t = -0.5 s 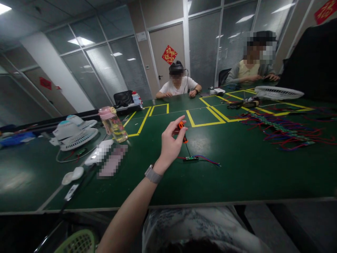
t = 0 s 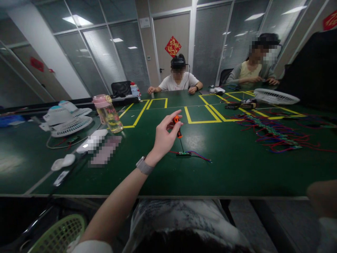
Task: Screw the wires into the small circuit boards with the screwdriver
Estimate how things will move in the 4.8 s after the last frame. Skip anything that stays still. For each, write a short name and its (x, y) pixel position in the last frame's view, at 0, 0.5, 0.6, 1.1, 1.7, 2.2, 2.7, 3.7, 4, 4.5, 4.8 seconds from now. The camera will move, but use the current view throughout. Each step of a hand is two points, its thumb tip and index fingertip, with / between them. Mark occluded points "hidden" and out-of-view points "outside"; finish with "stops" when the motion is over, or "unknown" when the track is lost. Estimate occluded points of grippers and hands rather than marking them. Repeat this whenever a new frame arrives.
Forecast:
left hand: (181, 123)/(182, 112) (179, 121)/(184, 111) (181, 123)/(186, 113) (180, 124)/(186, 113) (185, 125)/(186, 117) (189, 127)/(191, 117) (127, 131)/(123, 127) (123, 141)/(120, 134) (159, 120)/(165, 111) (181, 122)/(182, 119) (178, 122)/(185, 111)

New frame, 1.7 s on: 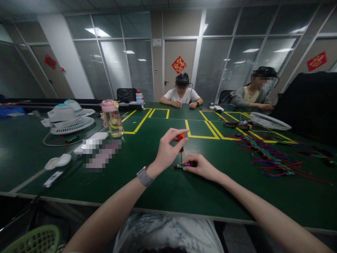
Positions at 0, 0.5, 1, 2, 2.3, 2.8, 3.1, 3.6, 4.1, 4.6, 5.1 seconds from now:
left hand: (187, 139)/(189, 131) (191, 141)/(193, 132) (129, 137)/(125, 132) (122, 147)/(121, 139) (164, 131)/(170, 123) (184, 136)/(185, 133) (181, 135)/(188, 126) (183, 136)/(191, 129) (186, 138)/(194, 129) (186, 137)/(190, 132) (188, 140)/(189, 134)
right hand: (183, 169)/(181, 167) (183, 152)/(182, 151) (183, 151)/(181, 152) (184, 152)/(183, 153) (185, 151)/(179, 152) (182, 170)/(180, 164) (182, 169)/(181, 168) (183, 170)/(180, 167) (181, 168)/(181, 165) (183, 169)/(182, 167) (184, 168)/(183, 167)

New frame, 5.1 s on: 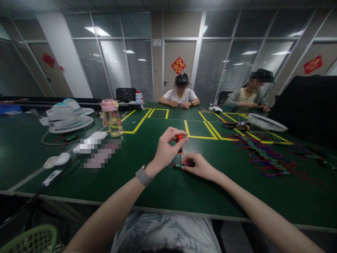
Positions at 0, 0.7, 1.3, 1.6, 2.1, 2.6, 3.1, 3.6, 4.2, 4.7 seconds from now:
orange and black screwdriver: (180, 148) (181, 147) (181, 147) (181, 147) (180, 147) (181, 148) (181, 147) (180, 147) (165, 136) (171, 158)
left hand: (187, 139)/(188, 134) (183, 137)/(189, 128) (188, 141)/(189, 133) (183, 137)/(188, 128) (185, 139)/(188, 131) (187, 141)/(189, 134) (185, 138)/(188, 131) (183, 137)/(186, 130) (157, 126)/(157, 120) (175, 168)/(176, 162)

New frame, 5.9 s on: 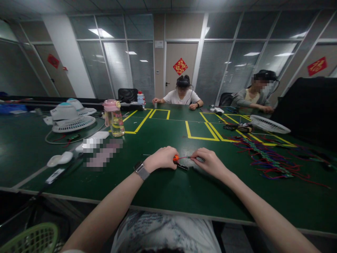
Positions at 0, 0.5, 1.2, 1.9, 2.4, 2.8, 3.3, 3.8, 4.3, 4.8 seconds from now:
orange and black screwdriver: (171, 158) (163, 142) (161, 138) stops
small green circuit board with red and blue wires: (190, 158) (193, 159) (186, 164) (226, 179) (276, 182) (275, 183) stops
small black plastic board holder: (182, 167) (181, 167) (181, 166) (224, 177) hidden hidden hidden hidden hidden hidden
left hand: (176, 167)/(177, 163) (171, 140)/(172, 140) (167, 134)/(168, 135) stops
right hand: (193, 158)/(191, 160) (194, 159)/(194, 161) (180, 162)/(181, 164) (228, 181)/(226, 185) (281, 187)/(279, 185) (281, 188)/(280, 188) (277, 186)/(278, 188) (281, 192)/(276, 188) (281, 191)/(276, 188) (279, 187)/(276, 185)

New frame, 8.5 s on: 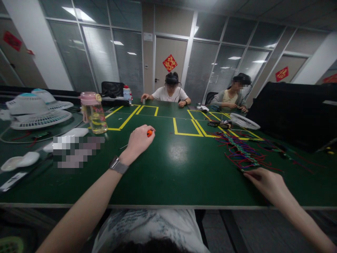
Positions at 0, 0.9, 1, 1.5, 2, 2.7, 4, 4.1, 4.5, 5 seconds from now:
small green circuit board with red and blue wires: (244, 171) (244, 170) (244, 170) (243, 170) (244, 170) (245, 172) (246, 174) (246, 174) (249, 177) (249, 177)

